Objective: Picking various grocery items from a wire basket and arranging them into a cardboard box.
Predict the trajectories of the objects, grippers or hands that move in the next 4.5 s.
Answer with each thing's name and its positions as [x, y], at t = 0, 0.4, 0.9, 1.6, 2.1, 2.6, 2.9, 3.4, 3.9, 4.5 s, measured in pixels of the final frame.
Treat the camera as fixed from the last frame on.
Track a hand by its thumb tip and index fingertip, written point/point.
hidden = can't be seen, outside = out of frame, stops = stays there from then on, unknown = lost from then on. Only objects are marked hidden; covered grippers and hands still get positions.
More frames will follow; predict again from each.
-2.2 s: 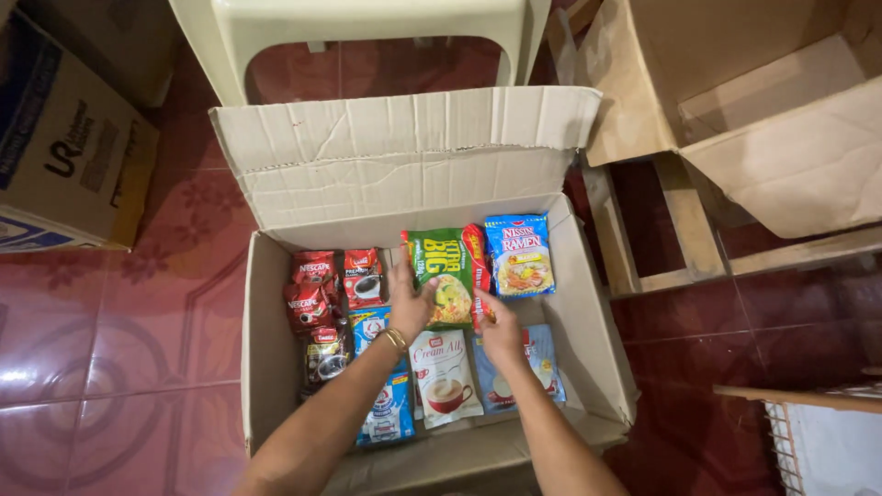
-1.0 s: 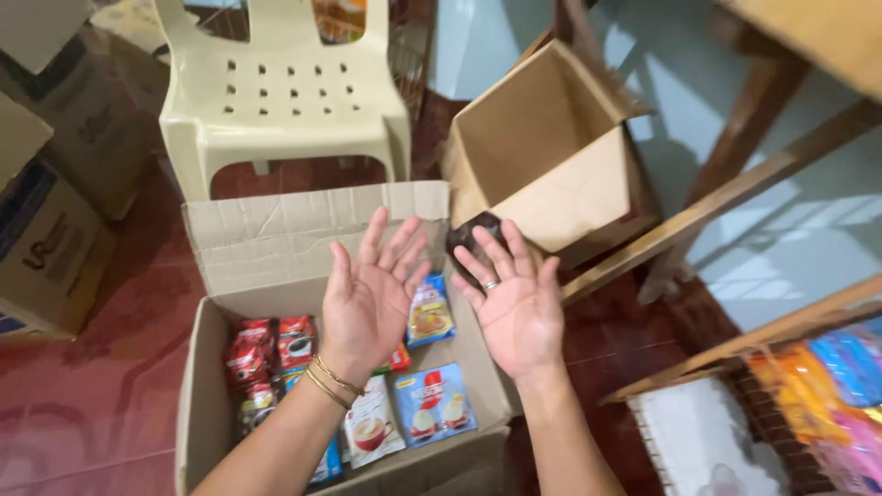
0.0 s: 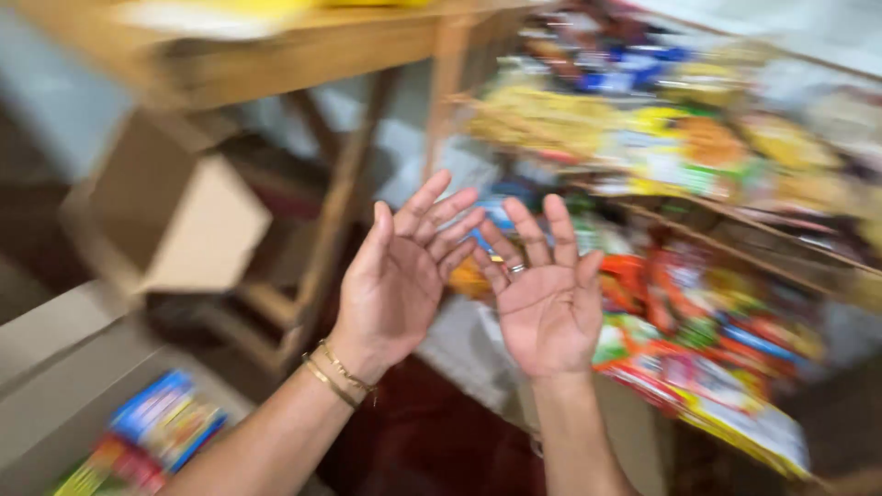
green Lucky Me pancit canton packet: [710, 152] [710, 152] [736, 124] [737, 136] [745, 133] [842, 75] [849, 75] [699, 214] [498, 297] [367, 337]
left hand: [374, 204]/[446, 178] [745, 185]/[768, 161] [738, 159]/[750, 136] [734, 144]/[729, 130] [736, 150]/[731, 123] [785, 84]/[740, 76] [834, 47]/[803, 40] [689, 159]/[673, 153] [453, 251]/[475, 256] [285, 339]/[308, 322]
right hand: [603, 256]/[551, 198] [853, 217]/[811, 173] [792, 154]/[786, 141] [762, 153]/[779, 158] [745, 138]/[763, 155] outside outside [777, 178]/[739, 159] [549, 245]/[535, 269] [438, 308]/[418, 304]

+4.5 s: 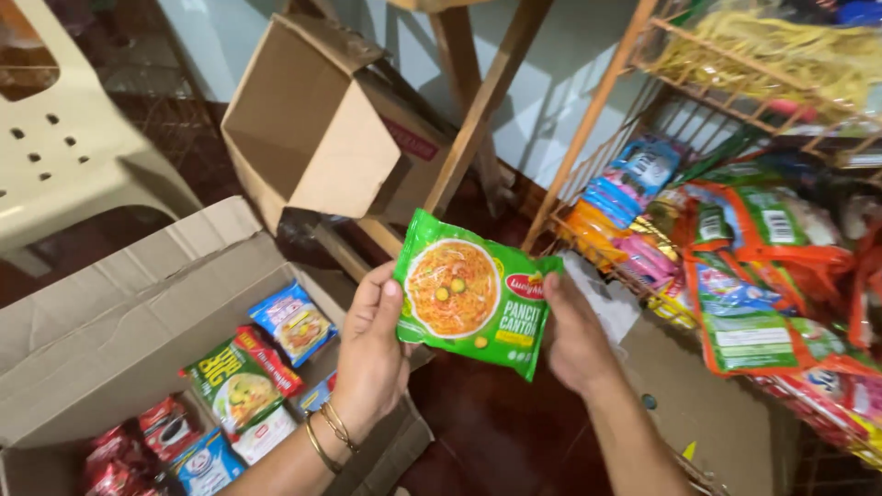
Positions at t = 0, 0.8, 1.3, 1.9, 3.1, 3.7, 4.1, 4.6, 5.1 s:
green Lucky Me pancit canton packet: [473, 295] [390, 335] [356, 304] [263, 372] [233, 370] [188, 365] [188, 365] [188, 365] hidden
left hand: [391, 283]/[413, 268] [329, 323]/[355, 340] [282, 335]/[320, 313] [266, 386]/[257, 377] [234, 384]/[200, 380] [87, 282]/[156, 243] [148, 226]/[232, 182] [379, 157]/[461, 124] [769, 115]/[855, 104]
right hand: [551, 275]/[525, 267] [462, 290]/[443, 299] [433, 283]/[415, 283] [316, 368]/[319, 351] [274, 383]/[275, 354] [261, 224]/[236, 219] [354, 192]/[316, 171] [601, 197]/[555, 143] outside

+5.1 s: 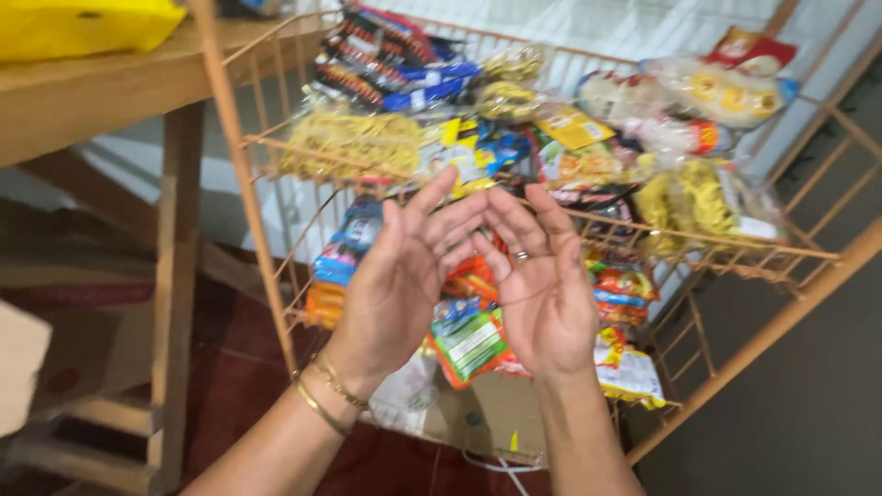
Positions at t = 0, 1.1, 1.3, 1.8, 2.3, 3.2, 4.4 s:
green and red Xtra Big noodle packet: [579, 149] [585, 142] [588, 142] [618, 98] [591, 114] [494, 200] [353, 351]
left hand: [384, 201]/[455, 170] [562, 173]/[566, 169] [586, 149]/[588, 132] [550, 56]/[586, 95] [571, 136]/[578, 106] [432, 177]/[418, 155] [263, 340]/[259, 344]
right hand: [577, 242]/[531, 190] [603, 185]/[594, 156] [614, 144]/[610, 136] [678, 103]/[671, 86] [665, 101]/[628, 102] [572, 164]/[561, 166] [421, 296]/[409, 304]

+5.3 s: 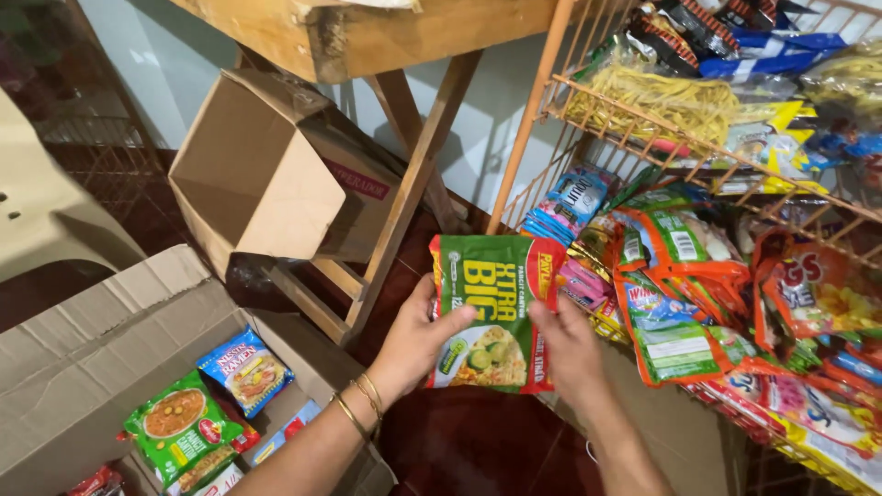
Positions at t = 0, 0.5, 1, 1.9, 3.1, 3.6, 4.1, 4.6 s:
green and red Xtra Big noodle packet: [493, 313] [436, 314] [329, 335] [216, 387] [201, 400] [207, 405] [167, 407] [111, 398]
left hand: [467, 305]/[465, 276] [398, 289]/[416, 280] [298, 320]/[323, 304] [213, 411]/[212, 399] [218, 413]/[198, 401] [217, 411]/[201, 398] [188, 391]/[176, 373] [167, 277]/[225, 236]
right hand: [542, 307]/[535, 283] [489, 301]/[477, 284] [403, 320]/[397, 303] [275, 387]/[276, 368] [233, 415]/[224, 390] [237, 411]/[230, 388] [219, 388]/[219, 362] [340, 256]/[303, 233]

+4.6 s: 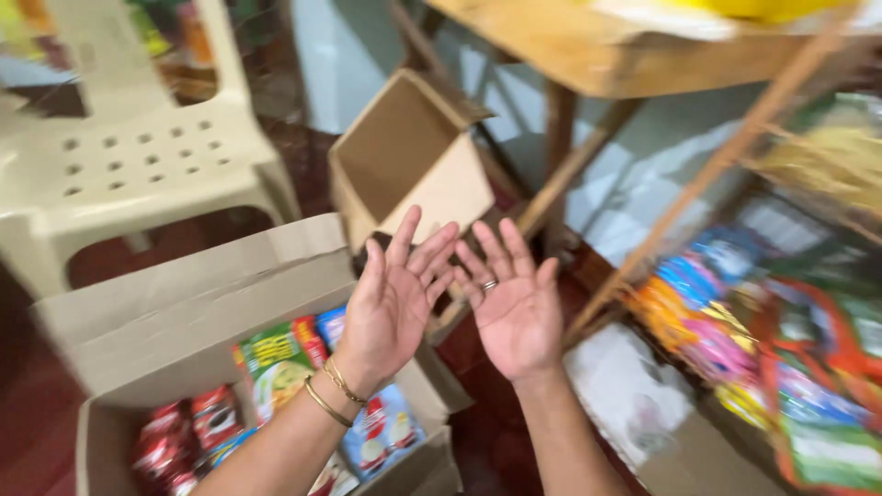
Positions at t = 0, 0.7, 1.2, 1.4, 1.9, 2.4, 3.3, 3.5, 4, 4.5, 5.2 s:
left hand: [367, 242]/[419, 208] outside outside outside outside outside outside outside outside outside outside
right hand: [553, 263]/[501, 224] outside outside outside outside outside outside outside outside outside outside

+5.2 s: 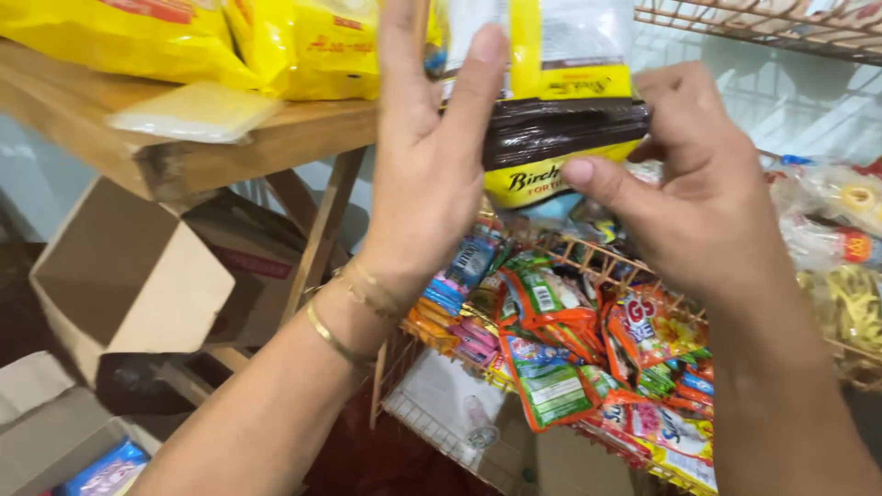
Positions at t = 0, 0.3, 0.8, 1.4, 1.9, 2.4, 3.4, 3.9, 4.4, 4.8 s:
strip of yellow Birch Tree sachets: [558, 117] [511, 152] [443, 387] [405, 415] [391, 357] [421, 368] [421, 372] [403, 379] [392, 382] [343, 380]
left hand: [486, 43]/outside [452, 145]/outside [371, 275]/[426, 284] [406, 366]/[394, 320] [378, 326]/[365, 313] [394, 366]/[374, 328] [409, 419]/[411, 372] [399, 411]/[405, 371] [378, 391]/[384, 372] [315, 372]/[326, 359]
right hand: [573, 170]/[594, 126] [540, 137]/[547, 112] [459, 316]/[453, 304] [438, 343]/[426, 333] [391, 397]/[402, 358] [442, 344]/[432, 331] [434, 345]/[434, 331] [435, 356]/[429, 329] [409, 366]/[412, 345] [358, 368]/[362, 345]

